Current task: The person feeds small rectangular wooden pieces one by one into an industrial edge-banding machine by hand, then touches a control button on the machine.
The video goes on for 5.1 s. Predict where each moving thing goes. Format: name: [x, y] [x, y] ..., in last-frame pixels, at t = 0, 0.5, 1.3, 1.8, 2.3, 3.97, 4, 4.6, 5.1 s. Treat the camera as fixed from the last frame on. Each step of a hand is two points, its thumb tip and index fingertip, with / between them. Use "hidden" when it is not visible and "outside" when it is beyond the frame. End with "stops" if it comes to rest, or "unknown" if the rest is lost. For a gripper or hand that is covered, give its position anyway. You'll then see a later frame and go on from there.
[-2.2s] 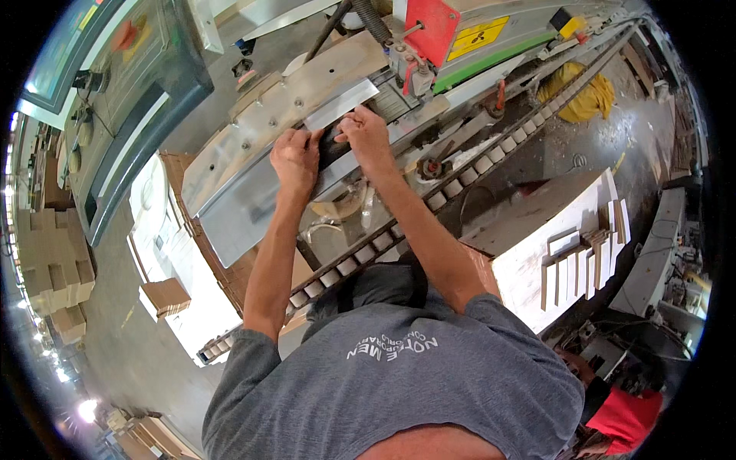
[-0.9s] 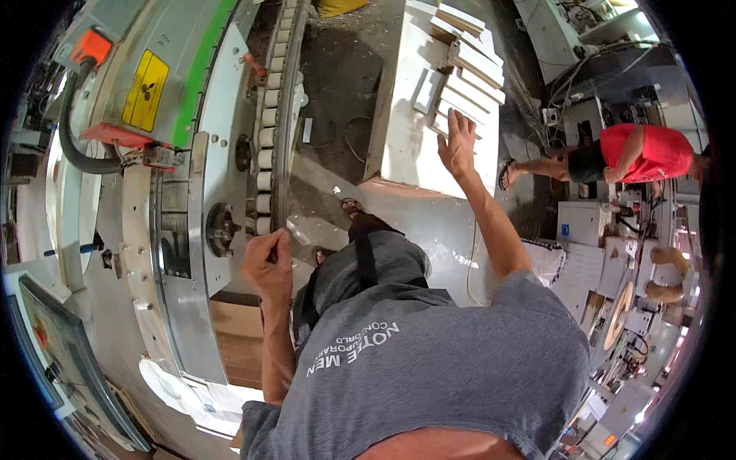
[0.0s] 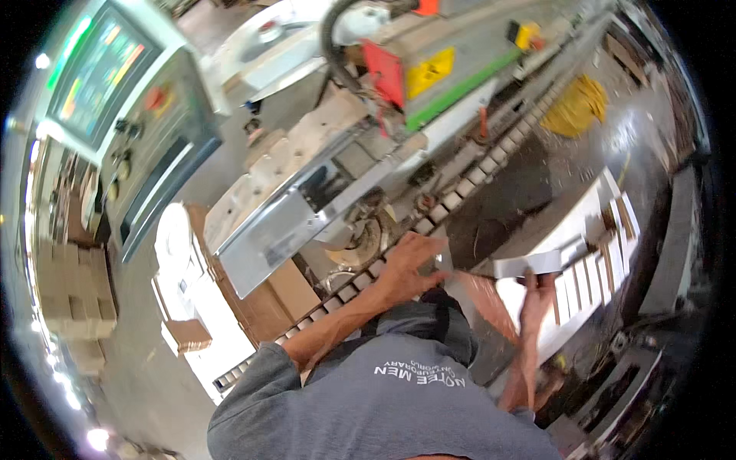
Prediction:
small white wooden strip: [528, 264] [300, 197] [292, 188] [334, 148] [362, 125] hidden hidden hidden hidden
small white wooden strip: [562, 298] [562, 298] [562, 298] [562, 298] [562, 298] [310, 214] [302, 212] [279, 201] [281, 199]
left hand: [442, 270]/[445, 241] [302, 223]/[293, 210] [283, 213]/[274, 211] [323, 175]/[316, 176] [368, 137]/[358, 141] [303, 241]/[293, 226] [297, 238]/[287, 224] [267, 228]/[257, 224] [270, 226]/[264, 224]
right hand: [525, 271]/[530, 258] [320, 219]/[326, 200] [297, 204]/[299, 206] [340, 163]/[344, 168] [371, 195]/[371, 172] [322, 221]/[318, 217] [315, 223]/[312, 216] [282, 220]/[287, 219] [283, 219]/[288, 218]

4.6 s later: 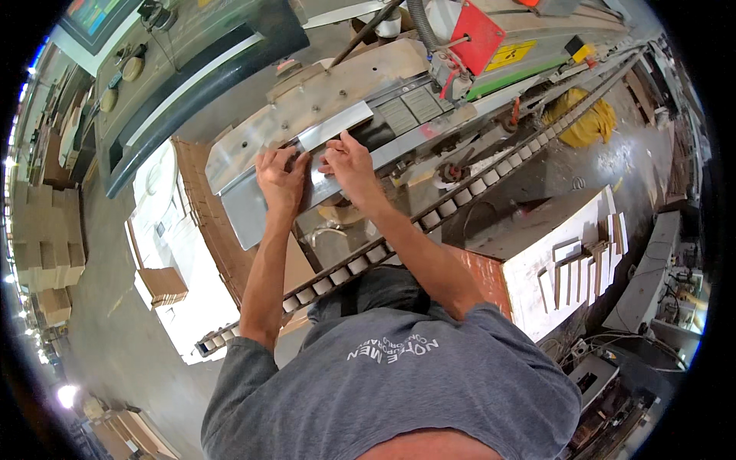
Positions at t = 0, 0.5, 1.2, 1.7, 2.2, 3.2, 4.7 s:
small white wooden strip: [335, 127] [337, 125] [397, 93] [416, 77] hidden hidden hidden
small white wooden strip: [546, 290] [546, 290] [546, 290] [546, 290] [546, 290] [378, 155] [351, 117]
left hand: [303, 156]/[293, 148] [306, 154]/[301, 150] [370, 118]/[364, 120] [414, 97]/[408, 94] [364, 174]/[362, 172] [382, 189]/[380, 167] [332, 140]/[325, 139]
right hand: [328, 150]/[331, 151] [328, 149]/[331, 150] [386, 114]/[388, 116] [427, 156]/[434, 130] [514, 263]/[525, 251] [423, 175]/[420, 155] [356, 129]/[361, 133]

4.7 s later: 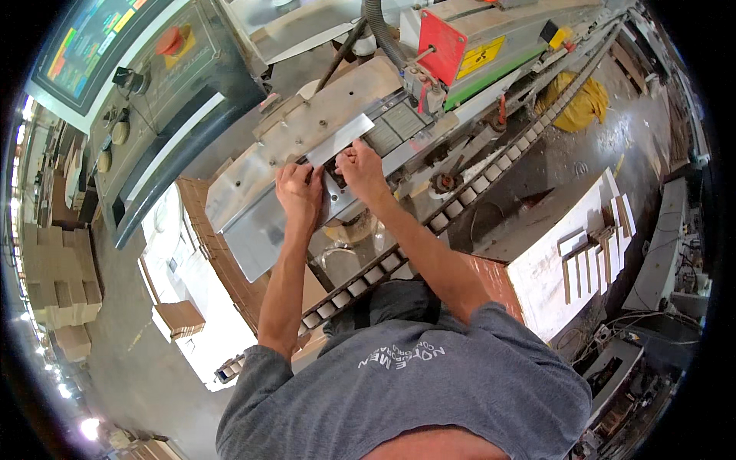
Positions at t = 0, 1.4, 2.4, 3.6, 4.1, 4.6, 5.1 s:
small white wooden strip: [572, 243] [572, 243] [543, 227] [324, 154] [362, 124] [392, 102] hidden
left hand: [318, 169]/[311, 169] [274, 167]/[273, 164] [408, 235]/[406, 224] [306, 181]/[297, 180] [341, 152]/[336, 153] [390, 117]/[383, 118] [351, 160]/[350, 154]
right hand: [341, 155]/[346, 158] [536, 243]/[541, 238] [526, 240]/[535, 232] [327, 171]/[329, 172] [360, 139]/[360, 143] [398, 152]/[402, 131] [481, 213]/[490, 195]

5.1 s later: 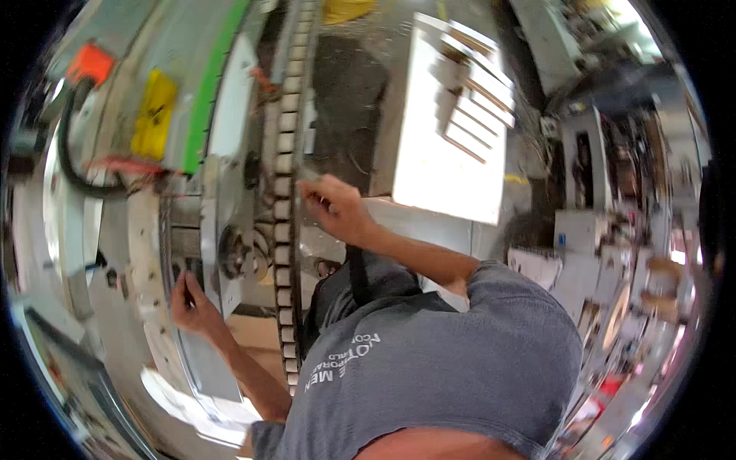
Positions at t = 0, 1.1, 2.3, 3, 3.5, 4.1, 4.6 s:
small white wooden strip: [467, 141] [333, 208] [170, 283] [169, 220] [168, 183] hidden hidden
small white wooden strip: [474, 127] [474, 127] [474, 127] [474, 127] [474, 127] [474, 127] [457, 157]
left hand: [189, 274]/[185, 269] [316, 258]/[298, 234] [188, 309]/[183, 313] [179, 251]/[178, 257] [180, 196]/[172, 194] [226, 268]/[224, 266] [251, 261]/[247, 257]
right hand: [318, 201]/[310, 180] [344, 215]/[331, 204] [187, 293]/[188, 286] [182, 227]/[187, 223] [250, 242]/[231, 221] [434, 151]/[430, 129] [442, 162]/[439, 144]

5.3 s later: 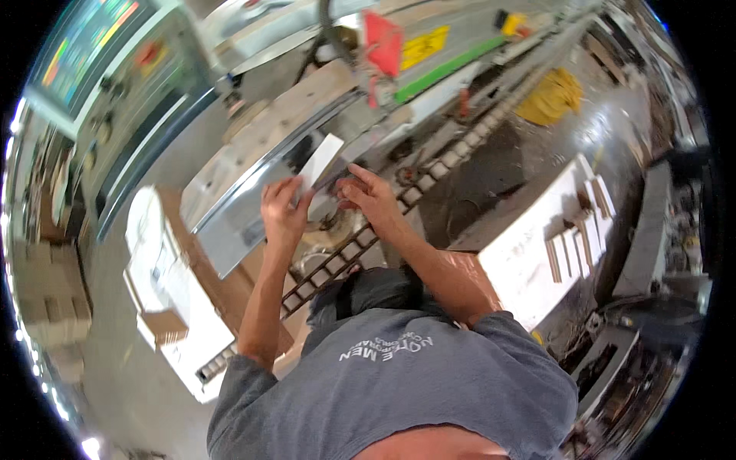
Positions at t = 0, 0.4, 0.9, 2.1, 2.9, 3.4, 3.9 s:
small white wooden strip: [319, 163] [280, 159] [276, 155] [355, 93] hidden hidden hidden
small white wooden strip: [560, 258] [560, 258] [560, 258] [560, 258] [560, 258] [554, 245] [380, 186]
left hand: [309, 195]/[301, 180] [273, 188]/[264, 179] [266, 187]/[257, 184] [352, 115]/[342, 118] [330, 204]/[328, 201] [380, 216]/[381, 211] [352, 222]/[349, 200]
right hand: [348, 185]/[346, 169] [292, 181]/[301, 162] [285, 176]/[291, 164] [355, 164]/[356, 140] [523, 253]/[538, 241] [540, 251]/[548, 244] [385, 193]/[376, 182]

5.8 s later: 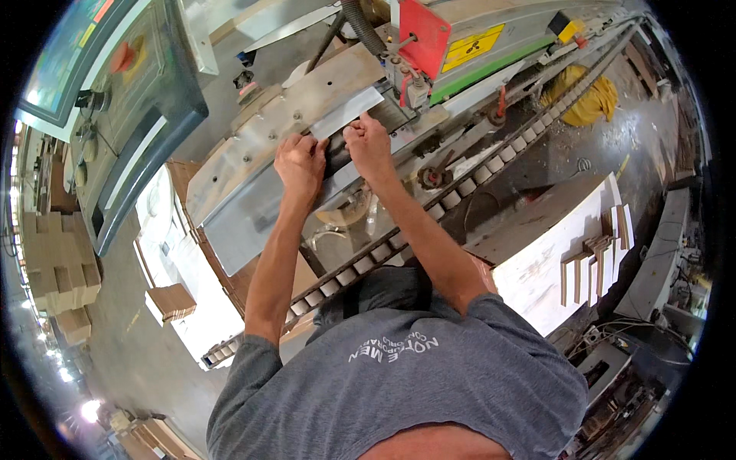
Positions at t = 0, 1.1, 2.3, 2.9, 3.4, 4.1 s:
small white wooden strip: [570, 282] [570, 282] [325, 170] [283, 157] [289, 153] [356, 103]
left hand: [323, 141]/[316, 145] [333, 170]/[331, 168] [324, 198]/[312, 180] [270, 182]/[261, 175] [273, 180]/[266, 178] [339, 129]/[331, 130]
right hand: [349, 129]/[354, 131] [545, 254]/[559, 242] [372, 171]/[376, 146] [296, 170]/[295, 169] [301, 164]/[305, 168] [367, 114]/[370, 116]

